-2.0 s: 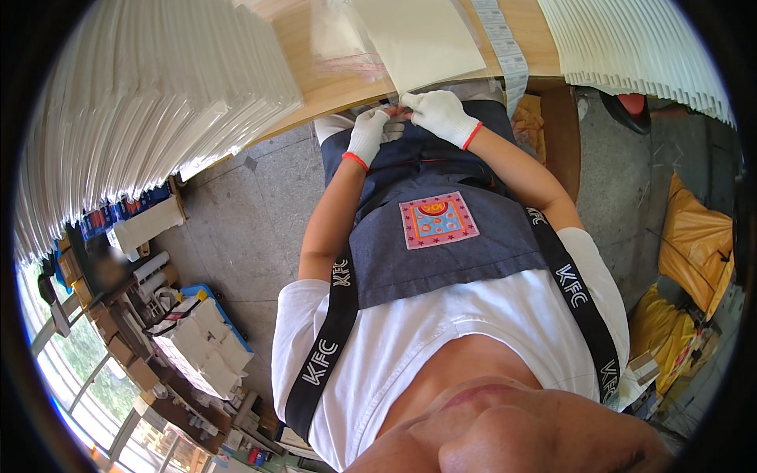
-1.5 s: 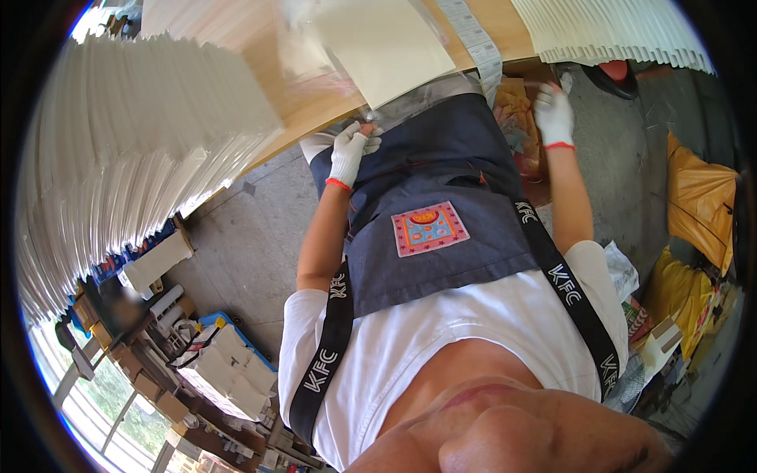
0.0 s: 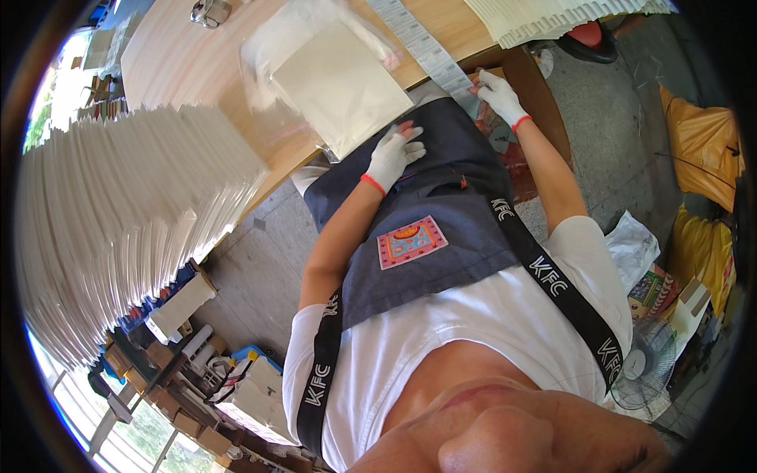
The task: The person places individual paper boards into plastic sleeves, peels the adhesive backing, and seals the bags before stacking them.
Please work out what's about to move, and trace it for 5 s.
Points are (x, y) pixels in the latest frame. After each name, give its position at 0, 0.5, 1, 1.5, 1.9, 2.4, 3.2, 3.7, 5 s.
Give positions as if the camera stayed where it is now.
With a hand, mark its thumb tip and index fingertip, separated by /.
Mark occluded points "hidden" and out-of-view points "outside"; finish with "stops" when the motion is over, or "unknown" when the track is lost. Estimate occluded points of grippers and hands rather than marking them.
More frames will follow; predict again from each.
cream paper board in clear sleeve: (341, 89) (341, 89) (342, 93) (308, 72) (63, 339) hidden hidden hidden hidden
clear plastic sleeve: hidden hidden hidden hidden hidden hidden hidden (309, 57) (298, 72)
long strip of barcode labels: (423, 50) (405, 44) (380, 38) stops
left hand: (401, 131)/(409, 124) (446, 116)/(450, 116) (338, 161)/(338, 160) (296, 145)/(289, 130) (94, 406)/(76, 406) (106, 363)/(95, 355) (319, 163)/(319, 155) (332, 98)/(324, 85) (316, 120)/(313, 111)
right hand: (476, 91)/(472, 84) (470, 108)/(475, 102) (331, 40)/(335, 26) (405, 72)/(397, 82) unknown

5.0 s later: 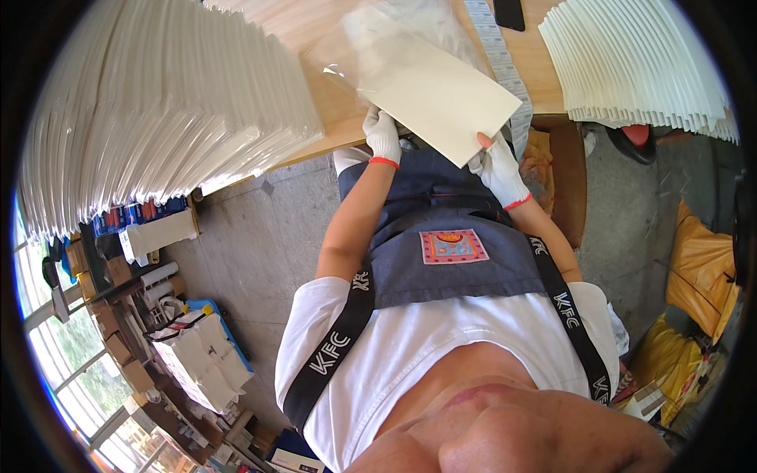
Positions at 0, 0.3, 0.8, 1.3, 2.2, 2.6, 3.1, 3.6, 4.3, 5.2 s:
cream paper board: (440, 97) (428, 93) (419, 78) (416, 83) (412, 86) (411, 88) stops
clear plastic sleeve: (390, 59) (412, 76) (417, 78) (416, 85) (412, 88) stops
long strip of barcode labels: (497, 53) (497, 53) (497, 53) (497, 53) (497, 53) (497, 53) (497, 53) (497, 53) (517, 82) (490, 31)
left hand: (386, 110)/(386, 100) (420, 153)/(425, 149) (402, 140)/(406, 141) (393, 153)/(400, 156) (393, 156)/(392, 152) (392, 158)/(393, 149) (391, 161)/(383, 162) (376, 147)/(373, 142) (514, 152)/(513, 155) (383, 153)/(384, 151)
right hand: (481, 132)/(474, 123) (455, 139)/(451, 126) (428, 129)/(417, 119) (408, 158)/(412, 151) (510, 153)/(512, 131) (475, 140)/(460, 118) (472, 128)/(472, 123) (471, 126)/(472, 125) (538, 170)/(545, 167) (423, 39)/(432, 31)

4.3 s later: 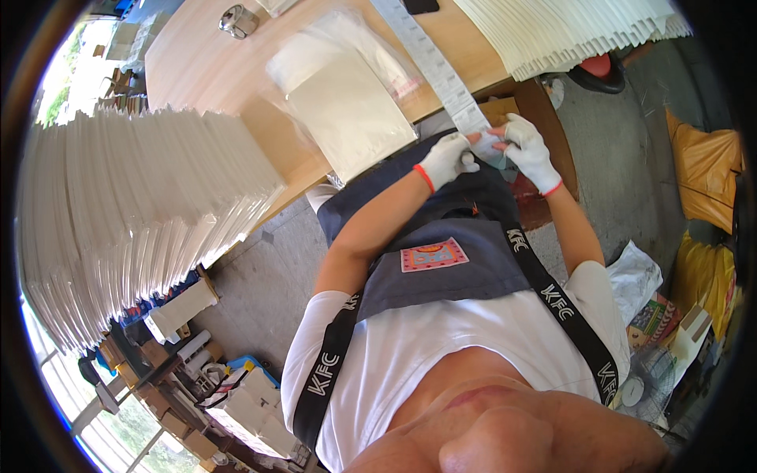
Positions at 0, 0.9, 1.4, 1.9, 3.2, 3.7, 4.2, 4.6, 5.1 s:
cream paper board: (350, 114) (353, 114) (331, 82) hidden hidden hidden hidden hidden hidden
cream paper board: hidden hidden hidden hidden hidden (530, 16) (430, 126) (414, 100) (381, 110)
clear plastic sleeve: (348, 111) (353, 112) (329, 79) hidden hidden hidden hidden hidden hidden
clear plastic sleeve: hidden hidden hidden hidden hidden (343, 70) (337, 64) (326, 68) (334, 92)
long strip of barcode labels: (438, 71) (401, 27) stops
left hand: (473, 136)/(474, 138) (348, 179)/(349, 177) (313, 171)/(311, 163) unknown
right hand: (501, 146)/(506, 141) (348, 57)/(354, 46) (412, 95)/(403, 90) unknown

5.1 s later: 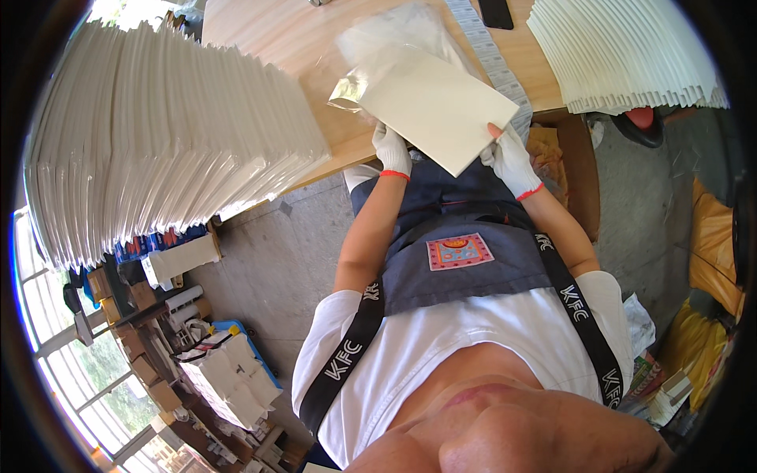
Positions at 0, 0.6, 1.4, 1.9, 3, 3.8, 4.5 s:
cream paper board: (438, 109) (425, 89) (424, 94) (420, 97) (418, 110) (417, 113) (389, 21)
clear plastic sleeve: (396, 80) (420, 89) (421, 95) (420, 100) (417, 106) (416, 111) (387, 19)
long strip of barcode labels: (491, 57) (491, 57) (491, 57) (491, 57) (513, 89) (494, 58) (494, 58)
left hand: (393, 117)/(393, 112) (419, 154)/(423, 157) (403, 165)/(412, 166) (409, 169)/(411, 163) (479, 155)/(483, 151) (423, 171)/(433, 168) (338, 168)/(318, 165)
right hand: (491, 124)/(485, 120) (446, 154)/(436, 151) (469, 154)/(464, 147) (513, 151)/(514, 127) (542, 154)/(540, 149) (429, 56)/(430, 58) (474, 74)/(455, 66)

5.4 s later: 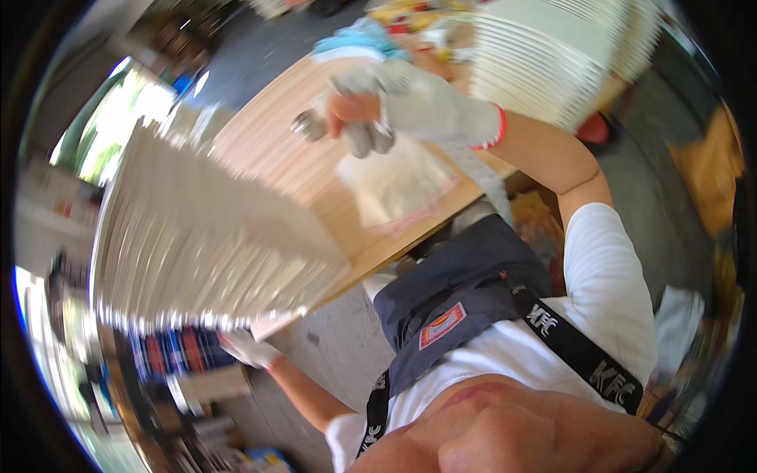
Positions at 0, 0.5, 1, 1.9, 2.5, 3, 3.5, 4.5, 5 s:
cream paper board: hidden hidden (591, 58) (450, 209) (442, 206) (421, 192) (416, 197) stops
clear plastic sleeve: hidden hidden (400, 173) (392, 176) (414, 199) (418, 193) (415, 199) stops
left hand: (224, 339)/(218, 328) (378, 291)/(376, 280) (409, 221)/(404, 212) (382, 226)/(380, 217) (430, 232)/(428, 227) (434, 251)/(438, 251) (421, 254)/(426, 255) (415, 272)/(416, 270) (416, 268)/(412, 267)
right hand: (336, 106)/(343, 133) (606, 55)/(607, 68) (609, 25)/(602, 26) (495, 217)/(489, 215) (483, 228)/(475, 224) (459, 235)/(450, 234) (435, 239)/(425, 228) (566, 226)/(569, 225) (475, 224)/(464, 211)

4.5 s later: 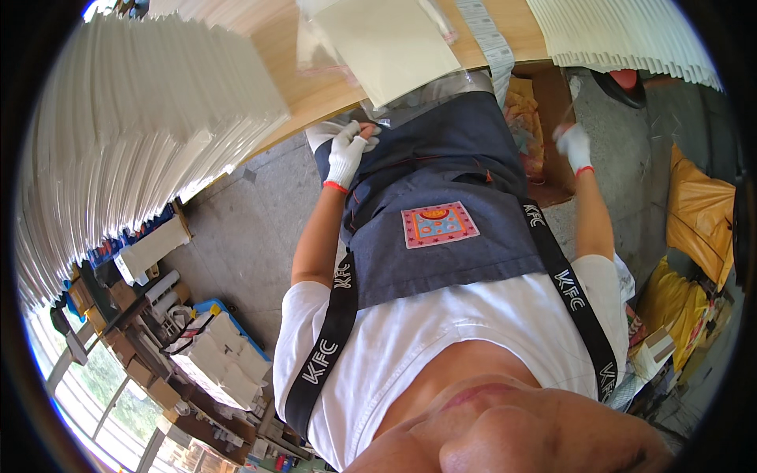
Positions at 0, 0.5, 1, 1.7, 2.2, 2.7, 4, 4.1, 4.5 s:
long strip of barcode labels: (490, 40) (490, 40) (490, 40) (499, 42) outside stops
left hand: (367, 130)/(369, 127) (371, 126)/(365, 125) (357, 115)/(348, 112) (492, 99)/(492, 101) (441, 115)/(446, 112) (350, 102)/(349, 104) (215, 201)/(213, 196) (282, 186)/(274, 179) (347, 135)/(345, 118)
right hand: (557, 139)/(560, 139) (459, 93)/(451, 75) (450, 70)/(462, 69) (530, 118)/(531, 114) (431, 15)/(430, 14) (418, 9)/(432, 9) unknown

